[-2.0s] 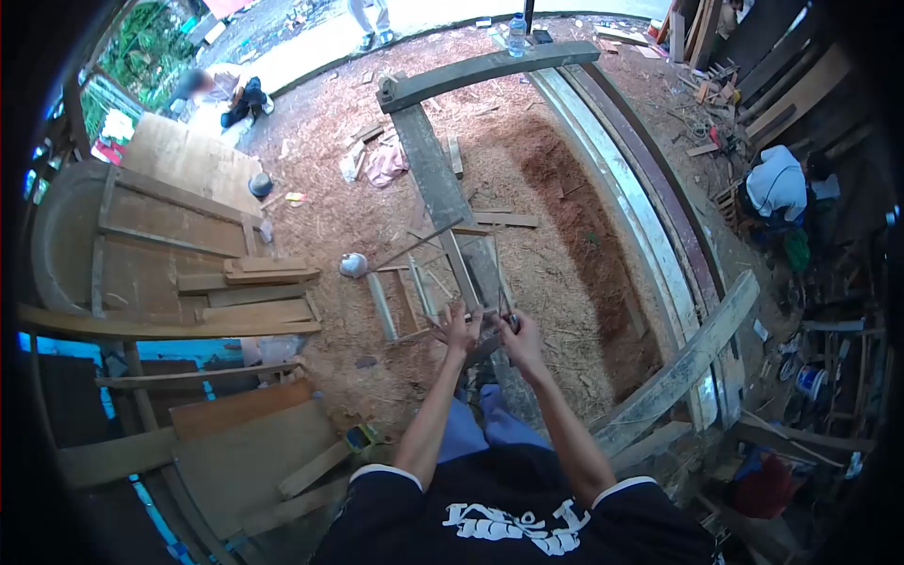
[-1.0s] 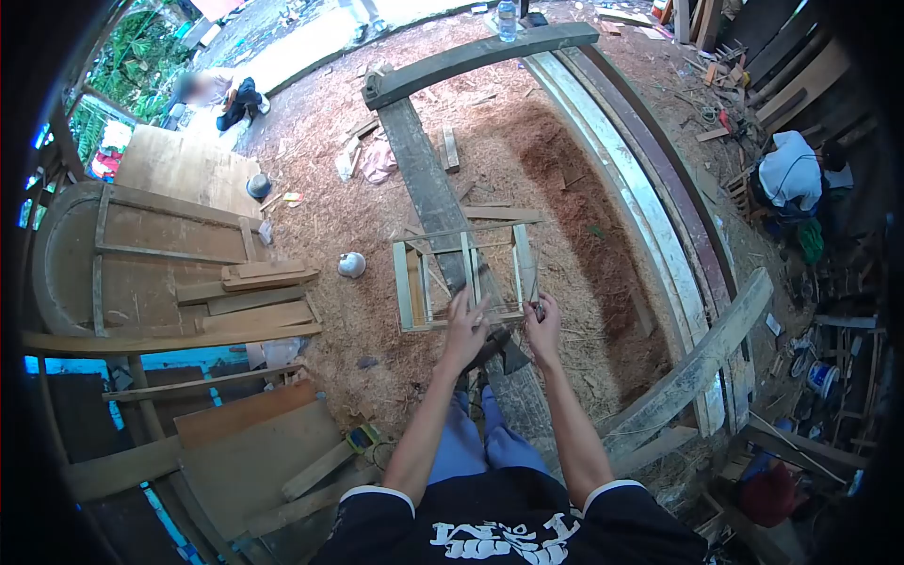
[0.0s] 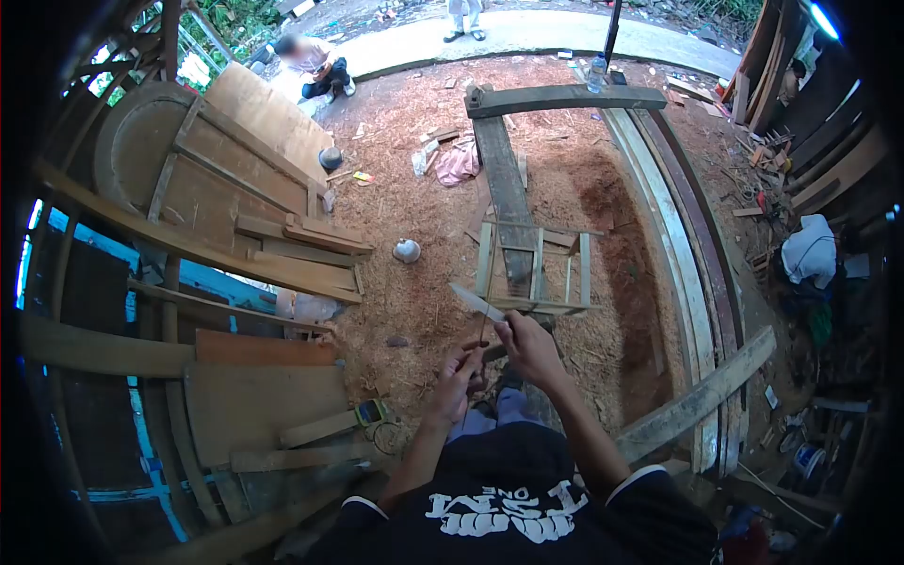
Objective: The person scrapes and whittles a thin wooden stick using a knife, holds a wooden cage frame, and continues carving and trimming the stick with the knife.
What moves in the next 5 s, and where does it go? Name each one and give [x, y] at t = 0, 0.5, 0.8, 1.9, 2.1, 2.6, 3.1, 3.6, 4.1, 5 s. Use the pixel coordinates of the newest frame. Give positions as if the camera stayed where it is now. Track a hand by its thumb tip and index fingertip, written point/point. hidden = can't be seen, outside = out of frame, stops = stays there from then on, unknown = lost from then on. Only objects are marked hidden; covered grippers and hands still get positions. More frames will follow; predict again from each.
steel-bladed knife: [480, 305] [564, 314] [537, 393] [494, 323] [498, 331] [574, 273] [493, 323] [582, 269] [525, 287] [529, 269]
thin wooden stick: [483, 322] [474, 376] [489, 375] [525, 272] [543, 262] [511, 239] [562, 250] [568, 265] [504, 299] [499, 319]
left hand: [477, 348]/[485, 343] [451, 433]/[460, 430] [480, 415]/[486, 406] [494, 343]/[499, 329] [496, 340]/[504, 339] [474, 324]/[485, 309] [504, 328]/[516, 310] [513, 330]/[523, 322] [501, 304]/[513, 297] [503, 299]/[513, 288]
right hand: [499, 323]/[506, 320] [578, 334]/[589, 330] [518, 392]/[523, 391] [512, 337]/[521, 331] [516, 341]/[529, 330] [578, 288]/[579, 297] [512, 337]/[531, 320] [582, 289]/[600, 290] [534, 307]/[554, 300] [541, 305]/[553, 290]

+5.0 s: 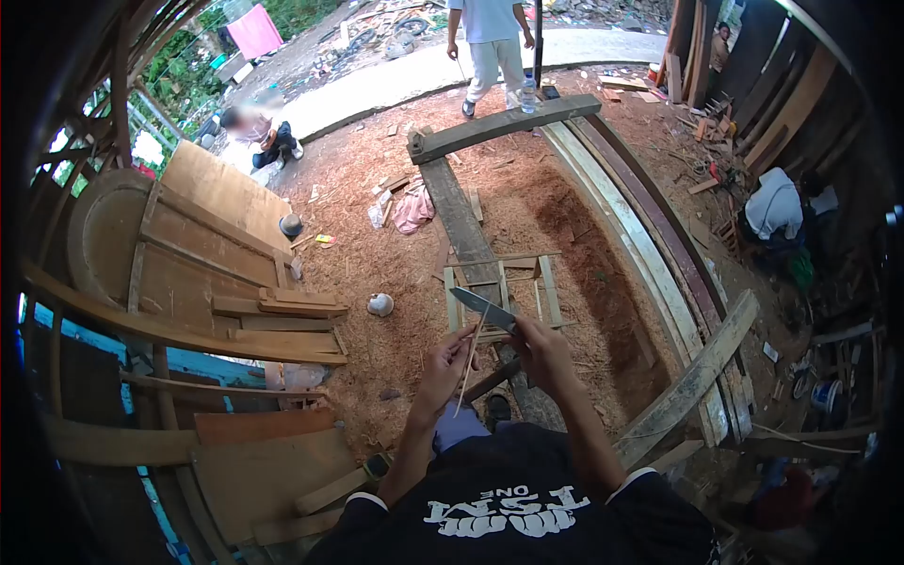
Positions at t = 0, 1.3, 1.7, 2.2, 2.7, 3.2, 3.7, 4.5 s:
steel-bladed knife: [487, 309] [502, 324] [427, 343] [448, 388] [464, 360] [486, 321] [515, 294] [556, 250]
thin wooden stick: [470, 360] [496, 328] [469, 318] [490, 330] [474, 337] [454, 332] [474, 329] [458, 333]
left hand: [470, 341]/[477, 329] [468, 381]/[476, 368] [439, 386]/[447, 368] [458, 392]/[465, 370] [447, 393]/[457, 379] [438, 383]/[446, 371] [453, 391]/[462, 371] [428, 395]/[439, 377]
right hand: [506, 340]/[514, 324] [492, 335]/[494, 332] [452, 361]/[460, 350] [478, 392]/[482, 379] [490, 370]/[501, 358] [512, 337]/[516, 334] [533, 306]/[544, 301] [573, 271]/[575, 272]

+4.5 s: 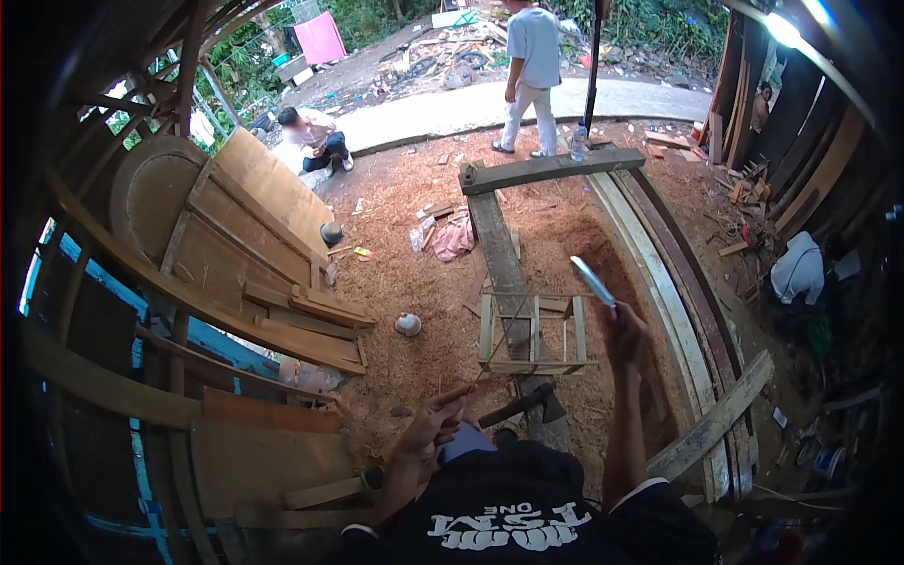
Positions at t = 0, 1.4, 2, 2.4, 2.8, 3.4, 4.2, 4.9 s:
steel-bladed knife: [596, 284] [627, 322] [568, 349] [535, 373] [544, 356] [522, 381] [521, 359] [533, 359]
thin wooden stick: [499, 347] [528, 354] [560, 351] [560, 350] [559, 341] [562, 344] [536, 343] [532, 373]
left hand: [461, 401]/[473, 386] [508, 401]/[515, 382] [523, 397]/[535, 380] [521, 393]/[530, 377] [517, 393]/[527, 378] [516, 403]/[525, 391] [493, 406]/[503, 389] [506, 403]/[517, 388]
right hand: [609, 305]/[610, 306] [636, 342]/[639, 344] [581, 366]/[591, 361] [554, 386]/[564, 377] [563, 371]/[571, 365] [544, 392]/[553, 384] [539, 375]/[551, 369] [541, 380]/[559, 361]

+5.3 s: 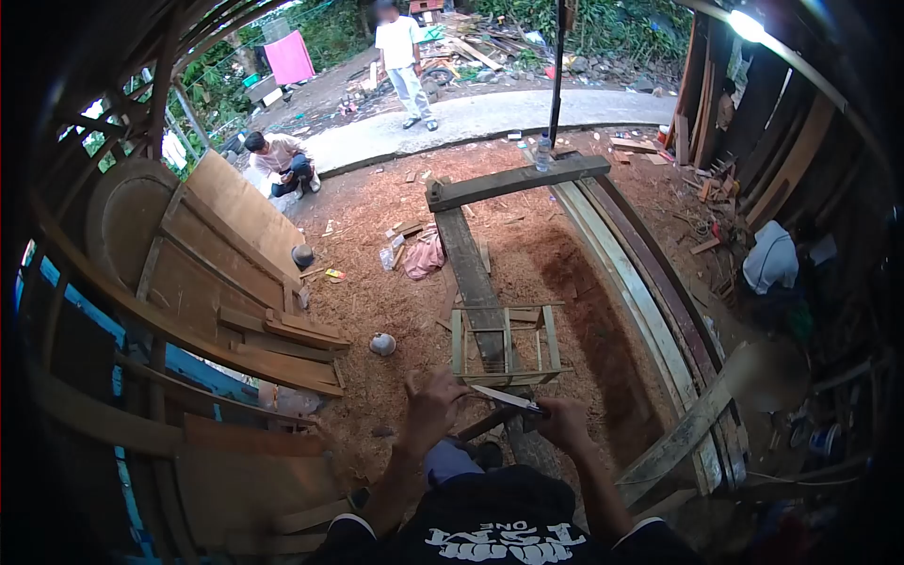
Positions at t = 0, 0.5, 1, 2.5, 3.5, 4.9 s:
steel-bladed knife: [508, 400] [473, 385] [492, 388] [491, 382] [522, 337] [580, 308]
thin wooden stick: [460, 379] [431, 323] [441, 325] [506, 327] [497, 349] [516, 360]
left hand: [465, 400]/[466, 385] [469, 402]/[476, 396] [485, 405]/[489, 399] [468, 422]/[478, 410] [469, 406]/[477, 396] [475, 416]/[480, 405]
right hand: [527, 414]/[538, 410] [482, 407]/[485, 426] [491, 407]/[490, 425] [518, 388]/[523, 381] [535, 354]/[548, 350] [588, 326]/[592, 328]

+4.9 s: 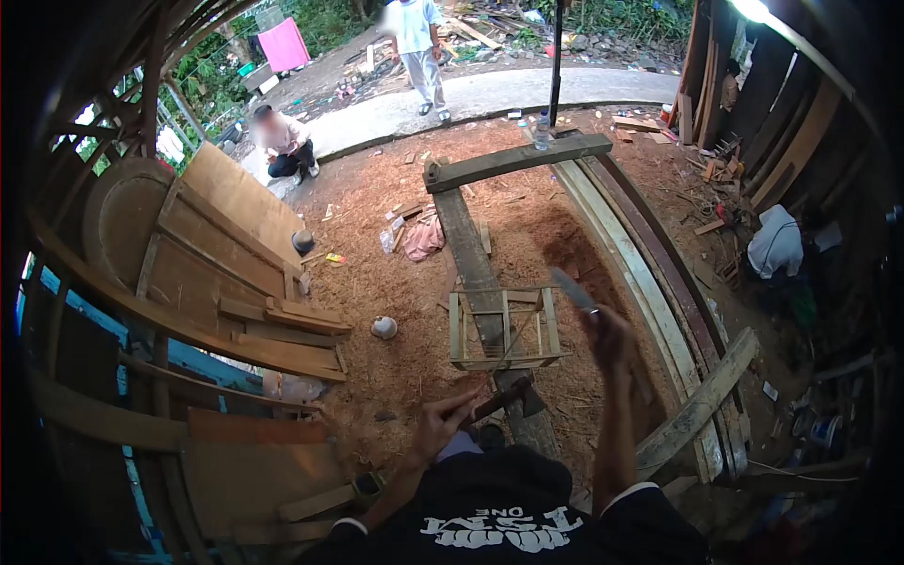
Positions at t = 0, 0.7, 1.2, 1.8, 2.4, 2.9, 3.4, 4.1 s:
steel-bladed knife: [576, 294] [483, 387] [515, 366] [572, 332] [533, 360] [531, 368] [521, 360] [500, 377]
thin wooden stick: [510, 347] [536, 331] [553, 338] [555, 344] [556, 320] [566, 329] [545, 330] [522, 340]
left hand: [468, 406]/[473, 395] [495, 391]/[501, 372] [508, 385]/[517, 369] [502, 403]/[512, 390] [521, 381]/[529, 365] [536, 377]/[545, 367] [512, 375]/[521, 367] [491, 391]/[499, 373]
right hand: [584, 313]/[589, 315] [503, 395]/[512, 383] [534, 378]/[548, 371] [579, 348]/[591, 350] [550, 377]/[556, 376] [546, 388]/[557, 380] [548, 367]/[559, 358] [519, 387]/[532, 375]

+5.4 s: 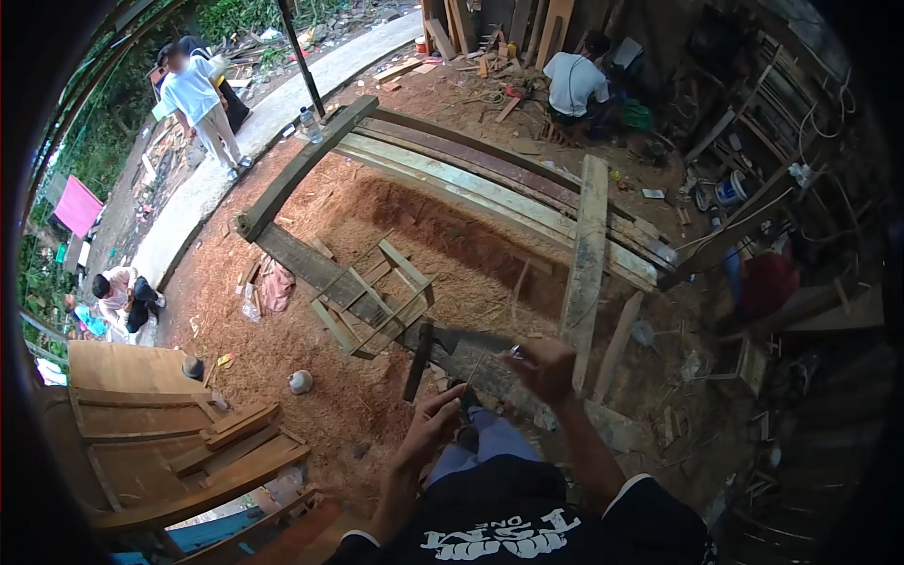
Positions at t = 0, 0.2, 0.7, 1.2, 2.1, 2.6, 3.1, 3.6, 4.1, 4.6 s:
steel-bladed knife: [487, 342] [579, 304] [479, 370] [505, 300] [553, 214] [523, 238] [542, 261] [604, 224] [567, 260] [569, 241]
thin wooden stick: [506, 319] [482, 338] [525, 293] [533, 245] [538, 221] [517, 200] [571, 203] [557, 215] [582, 226] [599, 212]
left hand: [457, 403]/[466, 387] [440, 419]/[449, 401] [491, 382]/[496, 360] [502, 318]/[506, 305] [508, 285]/[512, 275] [502, 267]/[504, 259] [542, 270]/[542, 286] [532, 280]/[537, 272] [548, 276]/[555, 274] [572, 257]/[577, 266]
right hand: [503, 354]/[519, 347] [568, 320]/[576, 321] [503, 390]/[516, 383] [527, 310]/[542, 302] [565, 226]/[570, 231] [538, 252]/[546, 254] [563, 270]/[567, 262] [612, 249]/[609, 254] [570, 266]/[560, 257] [589, 258]/[589, 254]

